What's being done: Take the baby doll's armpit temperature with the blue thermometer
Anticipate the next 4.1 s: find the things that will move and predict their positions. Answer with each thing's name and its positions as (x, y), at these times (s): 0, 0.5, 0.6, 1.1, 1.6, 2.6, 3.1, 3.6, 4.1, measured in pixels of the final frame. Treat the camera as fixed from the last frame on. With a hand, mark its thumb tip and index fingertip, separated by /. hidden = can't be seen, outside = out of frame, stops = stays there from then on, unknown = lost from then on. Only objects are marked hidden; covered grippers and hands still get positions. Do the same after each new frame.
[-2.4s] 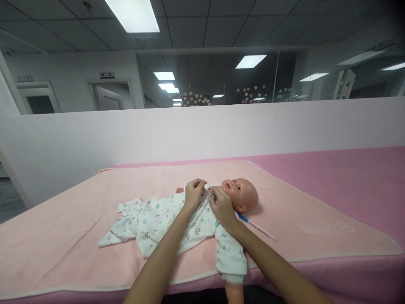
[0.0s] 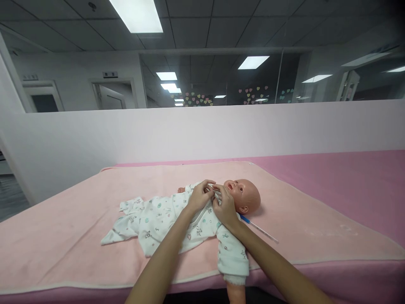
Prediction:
left hand: (212, 194)/(216, 184) (211, 194)/(217, 187) (211, 194)/(217, 188) (211, 195)/(217, 189) (211, 196)/(217, 188) (210, 194)/(217, 187) (211, 193)/(217, 187) (211, 194)/(213, 197) (209, 195)/(214, 196)

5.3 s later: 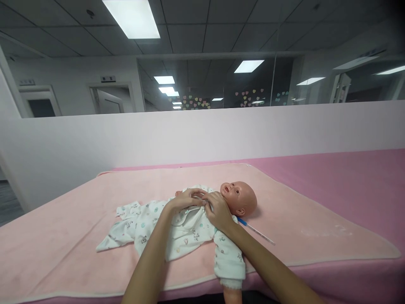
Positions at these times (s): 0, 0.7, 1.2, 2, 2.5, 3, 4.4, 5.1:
left hand: (205, 205)/(210, 195) (208, 208)/(205, 205) (206, 212)/(206, 205) (204, 211)/(207, 204) (203, 205)/(204, 205) (200, 204)/(202, 205) (200, 206)/(203, 207) (204, 213)/(202, 211)

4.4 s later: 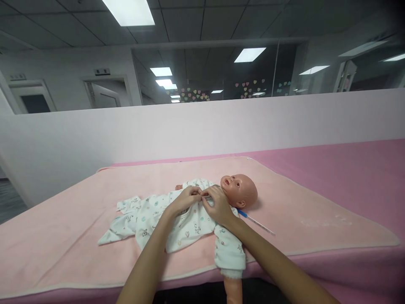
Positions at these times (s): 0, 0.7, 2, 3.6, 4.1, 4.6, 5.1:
left hand: (200, 199)/(202, 200) (203, 206)/(202, 204) (208, 204)/(207, 193) unknown
right hand: (205, 198)/(203, 199) (207, 197)/(203, 198) (207, 197)/(205, 197) (208, 198)/(205, 197) (198, 206)/(198, 208) stops

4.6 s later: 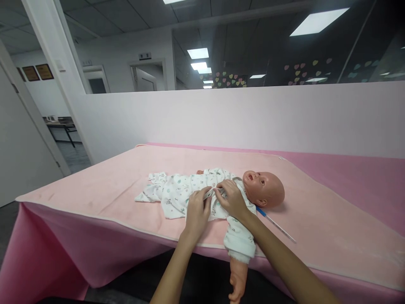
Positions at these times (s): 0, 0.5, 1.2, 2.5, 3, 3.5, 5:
left hand: (210, 198)/(214, 189) (210, 198)/(213, 189) (205, 203)/(211, 193) (204, 201)/(213, 197) (213, 198)/(212, 195) stops
right hand: (217, 189)/(218, 192) (216, 191)/(215, 190) (214, 191)/(215, 194) (215, 189)/(215, 192) (216, 189)/(216, 192) (215, 189)/(216, 192) (211, 197)/(207, 193)

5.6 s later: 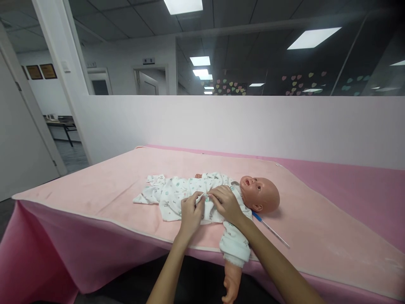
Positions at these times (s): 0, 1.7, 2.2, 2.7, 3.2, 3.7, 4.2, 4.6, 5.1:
blue-capped thermometer: (270, 229) (270, 229) (270, 229) (268, 228) (260, 216) (221, 172) (255, 148) (266, 219) (266, 227)
right hand: (211, 196)/(207, 197) (208, 194)/(208, 194) (215, 196)/(212, 193) (287, 240)/(283, 243) (257, 206)/(262, 223) (240, 142)/(236, 162) (241, 145)/(243, 163) (269, 213)/(258, 214) (260, 227)/(256, 221)

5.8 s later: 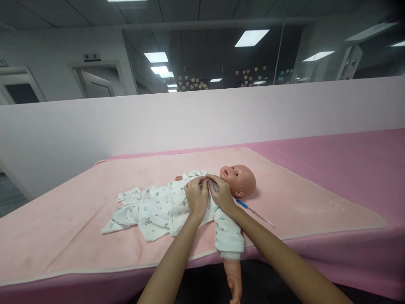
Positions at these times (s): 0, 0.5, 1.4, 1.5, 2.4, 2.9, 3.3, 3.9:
left hand: (205, 181)/(208, 180) (203, 186)/(208, 183) (199, 190)/(201, 188) (200, 191)/(202, 188) (196, 197)/(199, 190) (186, 200)/(188, 200) stops
right hand: (212, 183)/(206, 177) (217, 181)/(210, 179) (203, 189)/(199, 186) (204, 188)/(199, 186) (203, 191)/(201, 192) stops

